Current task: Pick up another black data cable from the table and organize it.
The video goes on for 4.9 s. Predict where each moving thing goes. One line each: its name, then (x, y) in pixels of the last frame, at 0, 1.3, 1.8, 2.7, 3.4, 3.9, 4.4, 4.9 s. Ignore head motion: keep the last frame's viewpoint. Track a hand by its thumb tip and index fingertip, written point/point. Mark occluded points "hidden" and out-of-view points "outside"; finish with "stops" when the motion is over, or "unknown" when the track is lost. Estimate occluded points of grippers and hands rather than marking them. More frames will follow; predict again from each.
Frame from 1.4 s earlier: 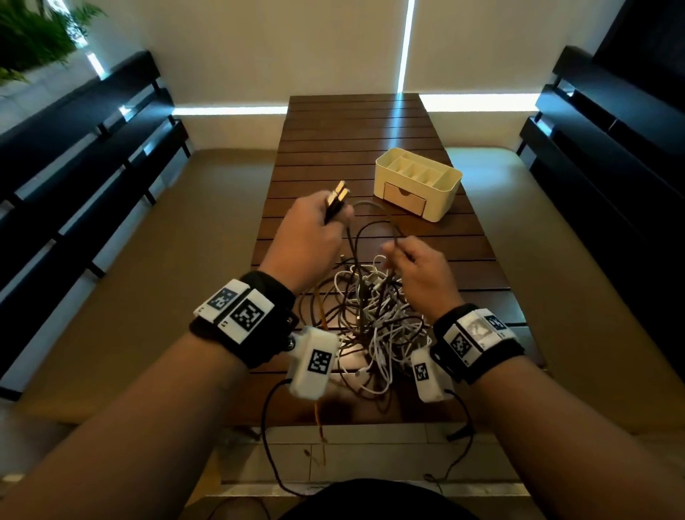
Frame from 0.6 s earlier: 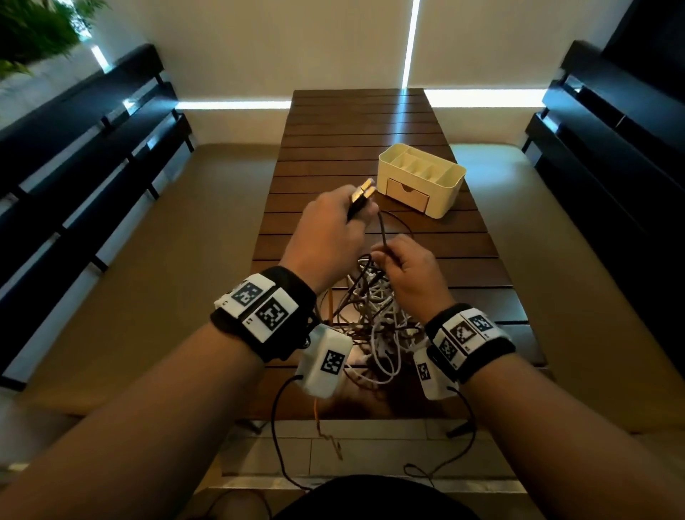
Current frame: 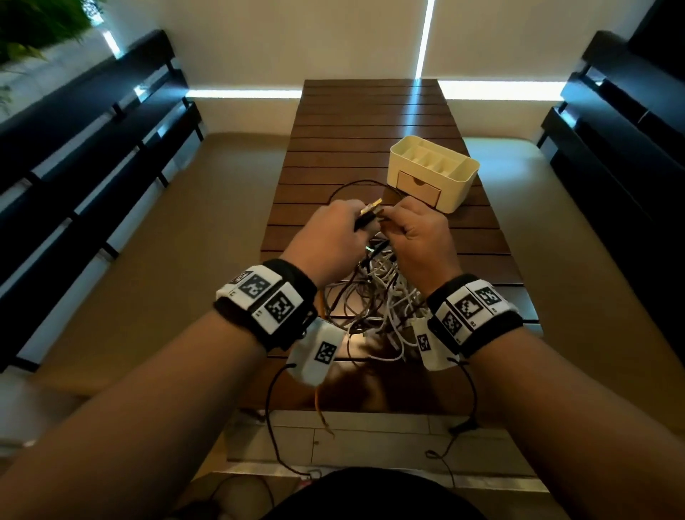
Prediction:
bunch of dark data cables with USB plugs: (367, 217) (375, 196) (392, 216) (383, 234) (362, 227) (335, 203) (358, 215) (335, 257)
tangled pile of white and black cables: (377, 300) (384, 303) (389, 307) (387, 304) (393, 315) stops
left hand: (377, 219)/(375, 233) (386, 197)/(385, 214) (397, 220)/(397, 234) (384, 238)/(385, 250) (379, 236)/(375, 249) (331, 212)/(355, 220) (354, 226)/(379, 214) (338, 262)/(354, 261)
right hand: (382, 219)/(374, 209) (391, 243)/(387, 240) (389, 242)/(393, 248) (387, 249)/(389, 247) (386, 237)/(379, 226) (382, 391)/(383, 391) (345, 312)/(338, 292) (341, 348)/(335, 345)

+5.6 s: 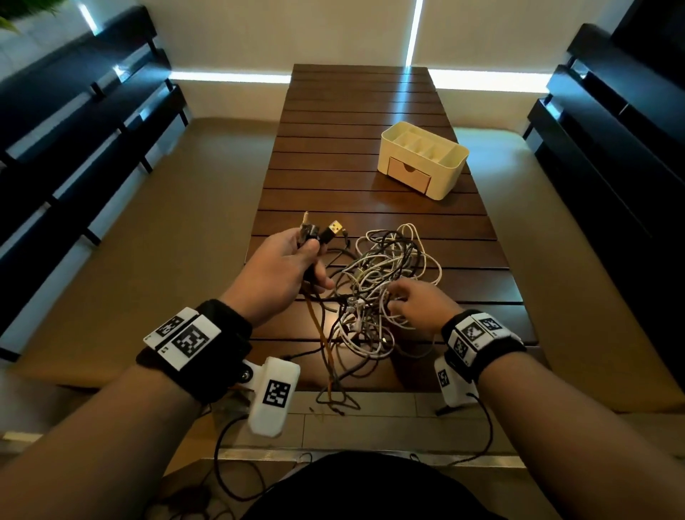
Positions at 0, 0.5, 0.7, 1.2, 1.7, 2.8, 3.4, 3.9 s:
bunch of dark data cables with USB plugs: (314, 238) (299, 232) (309, 234) (317, 239) (325, 227) (357, 221) (354, 208) (334, 159)
tangled pile of white and black cables: (380, 281) (374, 273) (388, 272) (388, 272) (384, 267) (380, 290) stops
left hand: (315, 238)/(328, 249) (303, 236)/(313, 249) (312, 238)/(320, 251) (322, 243)/(331, 257) (329, 235)/(340, 244) (361, 228)/(371, 233) (359, 212)/(372, 223) (336, 162)/(351, 177)
right hand: (388, 303)/(386, 285) (389, 284)/(395, 288) (390, 350)/(389, 355) (389, 330)/(396, 320) (397, 211)/(410, 210) (371, 233)/(375, 232) (371, 222)/(366, 218) (344, 283)/(346, 285)

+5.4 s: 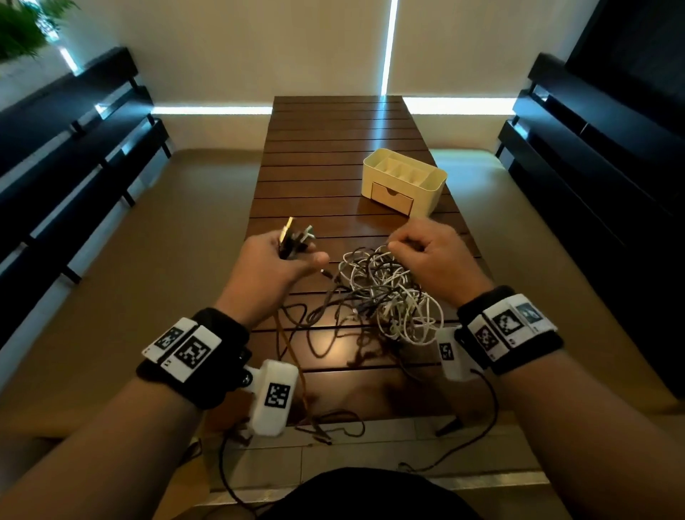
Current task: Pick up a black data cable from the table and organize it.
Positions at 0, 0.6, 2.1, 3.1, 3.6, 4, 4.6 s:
bunch of dark data cables with USB plugs: (292, 243) (304, 222) (339, 247) (315, 256) (336, 254) (322, 258) (313, 245)
tangled pile of white and black cables: (387, 292) (371, 298) (367, 310) (370, 299) (376, 308) (369, 299) (363, 311)
left hand: (324, 254)/(316, 251) (330, 225)/(316, 247) (352, 252)/(355, 258) (322, 261)/(320, 275) (339, 260)/(338, 276) (326, 265)/(318, 280) (331, 251)/(326, 268)
right hand: (390, 240)/(387, 247) (362, 285)/(357, 297) (355, 262)/(349, 259) (354, 248)/(355, 251) (358, 261)/(350, 258) (400, 241)/(400, 253) (365, 271)/(346, 242)

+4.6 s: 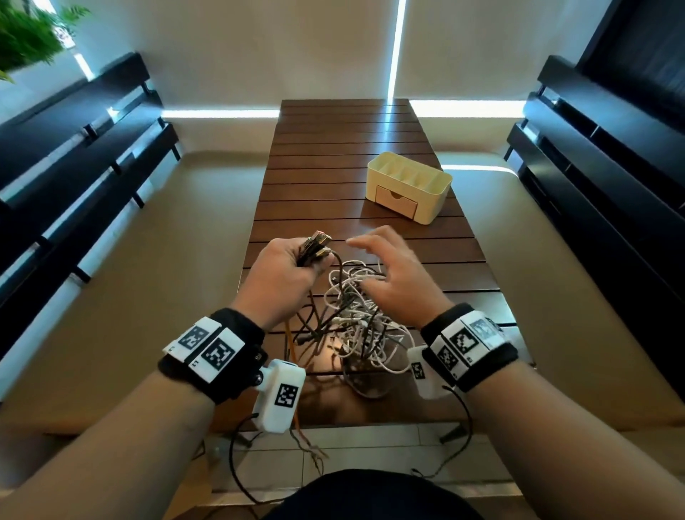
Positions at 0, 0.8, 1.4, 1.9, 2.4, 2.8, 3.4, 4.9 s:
bunch of dark data cables with USB plugs: (311, 250) (248, 235) (326, 246) (259, 265) (286, 251) (285, 229) (331, 246) (254, 227)
tangled pile of white and black cables: (362, 316) (375, 312) (357, 318) (376, 301) (376, 303) (357, 316) (355, 317) (344, 299)
left hand: (330, 255)/(324, 273) (267, 235)/(264, 249) (341, 249)/(330, 271) (278, 262)/(278, 283) (306, 250)/(306, 271) (310, 225)/(310, 249) (335, 250)/(344, 244) (270, 230)/(270, 243)
right hand: (364, 277)/(345, 247) (370, 259)/(366, 256) (351, 285)/(351, 274) (382, 250)/(381, 263) (391, 243)/(391, 247) (338, 294)/(340, 301) (340, 261)/(340, 263) (344, 279)/(348, 278)

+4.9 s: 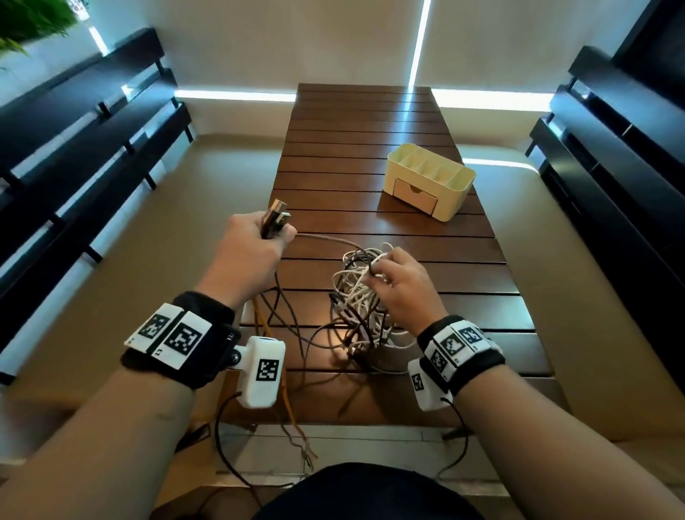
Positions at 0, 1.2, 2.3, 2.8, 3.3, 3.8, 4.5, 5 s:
bunch of dark data cables with USB plugs: (274, 221) (330, 254) (302, 238) (299, 231) (335, 246) (304, 245) (312, 282) (315, 306)
tangled pile of white and black cables: (364, 300) (363, 301) (379, 300) stops
left hand: (291, 224)/(290, 238) (339, 260)/(328, 278) (319, 243)/(306, 263) (323, 243)/(324, 248) (346, 269)/(359, 261) (317, 268)/(324, 258) (324, 293)/(334, 295) (335, 313)/(332, 318)
right hand: (363, 277)/(366, 277) (374, 288)/(400, 286) (404, 272)/(413, 243) (363, 329)/(359, 330) (330, 396)/(320, 333) (340, 372)/(338, 370) (368, 368)/(362, 364) (393, 356)/(388, 339)

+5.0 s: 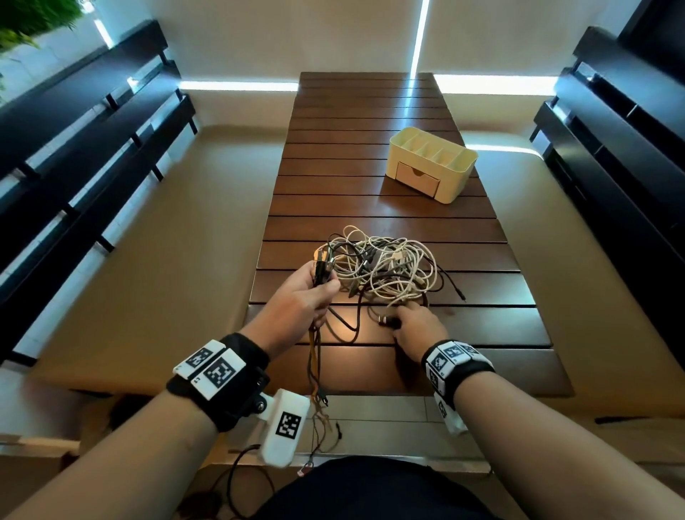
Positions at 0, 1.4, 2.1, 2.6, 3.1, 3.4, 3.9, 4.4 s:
bunch of dark data cables with USB plugs: (321, 273) (359, 250) (350, 243) (342, 221) (318, 222) (343, 241) (308, 212) (340, 238)
left hand: (340, 279)/(337, 284) (365, 253)/(377, 253) (357, 245)/(371, 241) (350, 221)/(356, 232) (358, 230)/(333, 233) (372, 266)/(365, 258) (338, 227)/(328, 234) (359, 250)/(355, 252)
right hand: (397, 329)/(392, 314) (371, 262)/(375, 251) (367, 251)/(366, 248) (362, 265)/(356, 259) (373, 262)/(371, 273) (364, 233)/(362, 231) (385, 253)/(381, 261) (362, 252)/(360, 257)

